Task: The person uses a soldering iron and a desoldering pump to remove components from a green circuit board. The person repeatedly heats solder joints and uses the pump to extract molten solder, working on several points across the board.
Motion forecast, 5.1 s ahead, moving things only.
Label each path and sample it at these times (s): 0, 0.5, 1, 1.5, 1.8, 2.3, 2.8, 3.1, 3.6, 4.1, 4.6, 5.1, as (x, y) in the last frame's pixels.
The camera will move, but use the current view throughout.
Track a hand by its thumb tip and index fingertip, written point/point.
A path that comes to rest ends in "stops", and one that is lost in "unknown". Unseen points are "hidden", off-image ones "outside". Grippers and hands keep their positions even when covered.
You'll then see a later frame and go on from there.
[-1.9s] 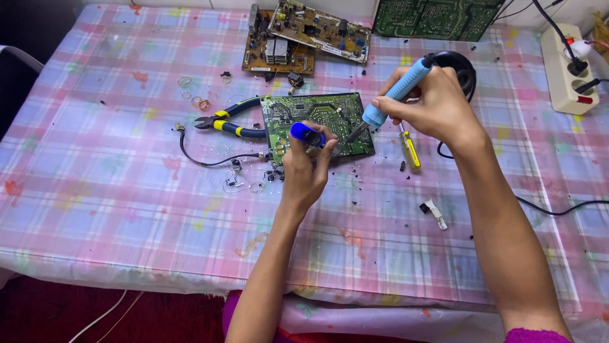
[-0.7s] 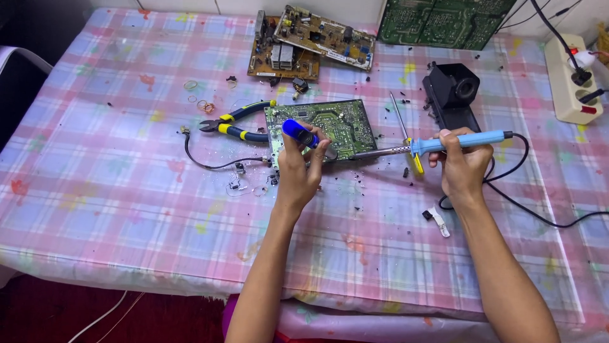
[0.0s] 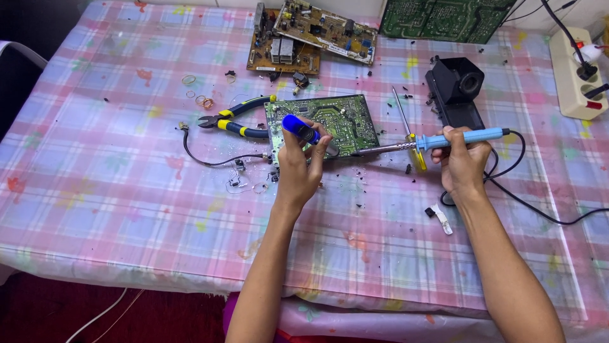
light blue soldering iron: (428, 142) (424, 146) (425, 150) (425, 151) (423, 151) (423, 150) (423, 151) (423, 151) (425, 151) (424, 151) (424, 155) (390, 210)
blue desoldering pump: (307, 133) (302, 132) (321, 150) (287, 133) (306, 136) stops
left hand: (328, 136)/(314, 125) (321, 135)/(308, 123) (337, 156)/(327, 138) (308, 139)/(294, 123) (327, 138)/(314, 126) (323, 138)/(311, 126) (323, 138)/(311, 126) (324, 137)/(311, 125) (324, 136)/(311, 125) (323, 137)/(310, 126) (328, 141)/(316, 129) (328, 141)/(316, 128)
right hand: (444, 128)/(444, 136) (438, 130)/(438, 142) (441, 137)/(440, 146) (442, 138)/(441, 147) (438, 138)/(440, 146) (441, 138)/(440, 146) (437, 138)/(438, 146) (437, 139)/(439, 147) (440, 139)/(442, 147) (440, 138)/(440, 149) (437, 143)/(437, 149) (389, 232)/(396, 218)

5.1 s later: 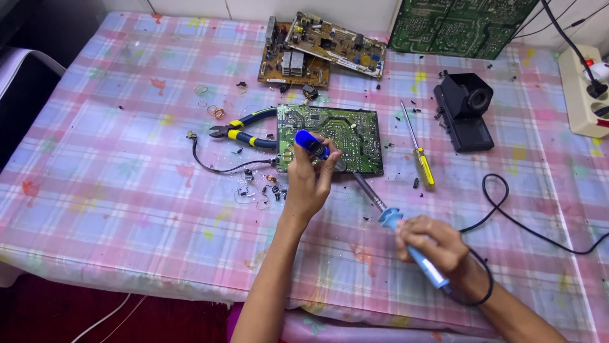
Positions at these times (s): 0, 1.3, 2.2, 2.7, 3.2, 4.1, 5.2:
light blue soldering iron: (397, 225) (395, 231) (431, 191) (431, 192) (430, 188) (429, 181) (419, 165)
blue desoldering pump: (317, 149) (312, 148) (321, 154) (337, 156) (324, 152) stops
left hand: (336, 155)/(325, 142) (328, 150)/(314, 137) (337, 156)/(326, 144) (354, 162)/(346, 151) (341, 155)/(330, 144) stops
right hand: (396, 247)/(403, 233) (390, 247)/(395, 242) (452, 184)/(447, 196) (450, 183)/(446, 195) (448, 180)/(445, 190) (447, 172)/(446, 182) (426, 154)/(426, 164)

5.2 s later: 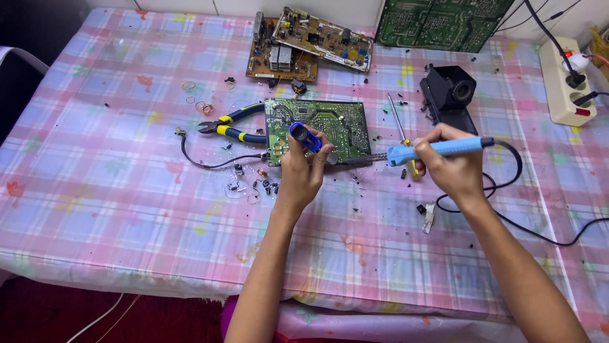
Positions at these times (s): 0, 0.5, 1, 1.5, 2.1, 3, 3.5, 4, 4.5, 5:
light blue soldering iron: (405, 153) (377, 132) (367, 124) (368, 125) (355, 120) (413, 145) (423, 154) (423, 155) (420, 156) (408, 158)
blue desoldering pump: (310, 141) (310, 144) (265, 157) (272, 157) (283, 152) (310, 144) (304, 140) (312, 142) (288, 138) (289, 138)
left hand: (329, 146)/(318, 135) (328, 146)/(314, 136) (234, 158)/(277, 164) (264, 149)/(249, 150) (277, 143)/(296, 150) (331, 147)/(317, 134) (322, 142)/(309, 128) (329, 145)/(319, 133) (306, 139)/(293, 127) (307, 138)/(294, 126)
right hand: (412, 142)/(413, 152) (370, 131)/(376, 129) (360, 132)/(364, 125) (364, 134)/(363, 123) (348, 118)/(350, 119) (412, 135)/(418, 145) (436, 140)/(439, 152) (436, 142)/(439, 152) (434, 143)/(436, 153) (422, 147)/(424, 157)

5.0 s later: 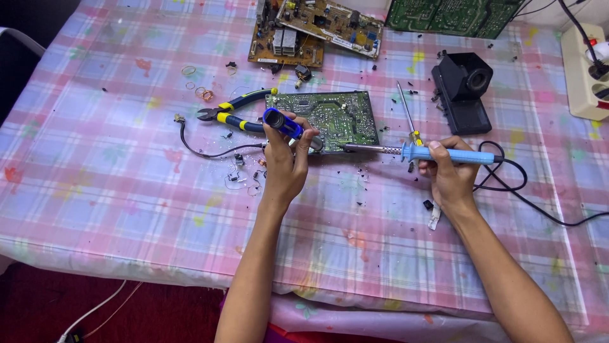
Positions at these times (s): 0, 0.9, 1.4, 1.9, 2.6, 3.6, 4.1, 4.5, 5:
light blue soldering iron: (415, 152) (411, 147) (421, 143) (418, 145) (413, 135) (363, 94) (360, 93) (383, 98) (406, 166)
blue desoldering pump: (290, 129) (290, 129) (288, 130) (291, 131) (290, 129) (258, 152) (257, 129) (287, 136) (297, 134)
left hand: (308, 129)/(295, 116) (306, 130)/(293, 119) (304, 132)/(293, 124) (308, 133)/(296, 122) (308, 132)/(295, 122) (247, 137)/(271, 145) (267, 130)/(248, 131) (309, 139)/(288, 128) (318, 135)/(299, 125)
right hand: (430, 140)/(433, 151) (426, 133)/(426, 143) (440, 130)/(442, 145) (436, 133)/(438, 149) (428, 118)/(429, 133) (358, 99)/(357, 91) (353, 89)/(356, 87) (381, 85)/(384, 89) (416, 158)/(417, 166)

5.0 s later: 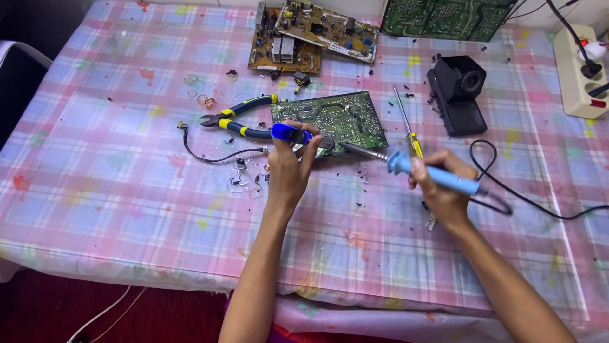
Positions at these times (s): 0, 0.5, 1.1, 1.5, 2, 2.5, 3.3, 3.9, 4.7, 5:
light blue soldering iron: (405, 166) (380, 193) (398, 175) (386, 190) (391, 186) (398, 178) (406, 170) (420, 165) (412, 165) (411, 165)
blue desoldering pump: (299, 136) (300, 135) (300, 136) (299, 134) (298, 136) (299, 140) (308, 142) (338, 92) (306, 139) (305, 139)
left hand: (318, 137)/(300, 128) (319, 136)/(302, 127) (319, 137)/(302, 127) (321, 137)/(302, 127) (319, 137)/(301, 127) (324, 139)/(304, 129) (331, 144)/(314, 134) (352, 98)/(339, 86) (328, 138)/(311, 128) (326, 137)/(310, 128)
right hand: (414, 157)/(416, 165) (376, 201)/(377, 201) (404, 173)/(407, 177) (387, 198)/(392, 198) (391, 198)/(392, 196) (399, 188)/(401, 185) (412, 167)/(414, 167) (428, 158)/(426, 159) (422, 159)/(419, 161) (422, 158)/(420, 161)

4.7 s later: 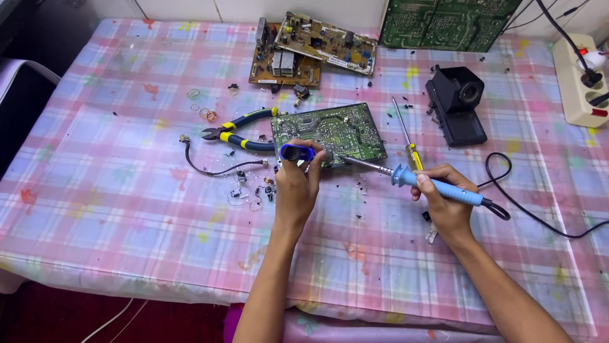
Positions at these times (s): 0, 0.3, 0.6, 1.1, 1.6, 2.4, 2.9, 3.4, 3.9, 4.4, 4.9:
light blue soldering iron: (410, 178) (410, 178) (409, 177) (368, 121) (365, 109) (348, 106) (341, 100) (361, 108) (416, 153) (418, 154) (427, 153)
blue desoldering pump: (304, 153) (303, 153) (303, 154) (296, 152) (293, 151) (265, 171) (256, 165) (283, 151) (294, 153) (305, 150) (323, 97)
left hand: (326, 152)/(309, 143) (323, 152)/(308, 143) (323, 152)/(308, 143) (312, 150)/(297, 143) (310, 151)/(296, 143) (255, 159)/(276, 177) (265, 160)/(244, 161) (303, 153)/(289, 138) (314, 151)/(302, 142) (324, 151)/(312, 141) (336, 104)/(329, 99)
right hand: (420, 172)/(418, 173) (421, 171)/(418, 174) (419, 170)/(418, 173) (365, 120)/(367, 115) (363, 112)/(362, 104) (346, 112)/(342, 103) (334, 99)/(340, 94) (353, 108)/(357, 101) (420, 142)/(423, 148) (428, 143)/(430, 147) (432, 142)/(435, 145)

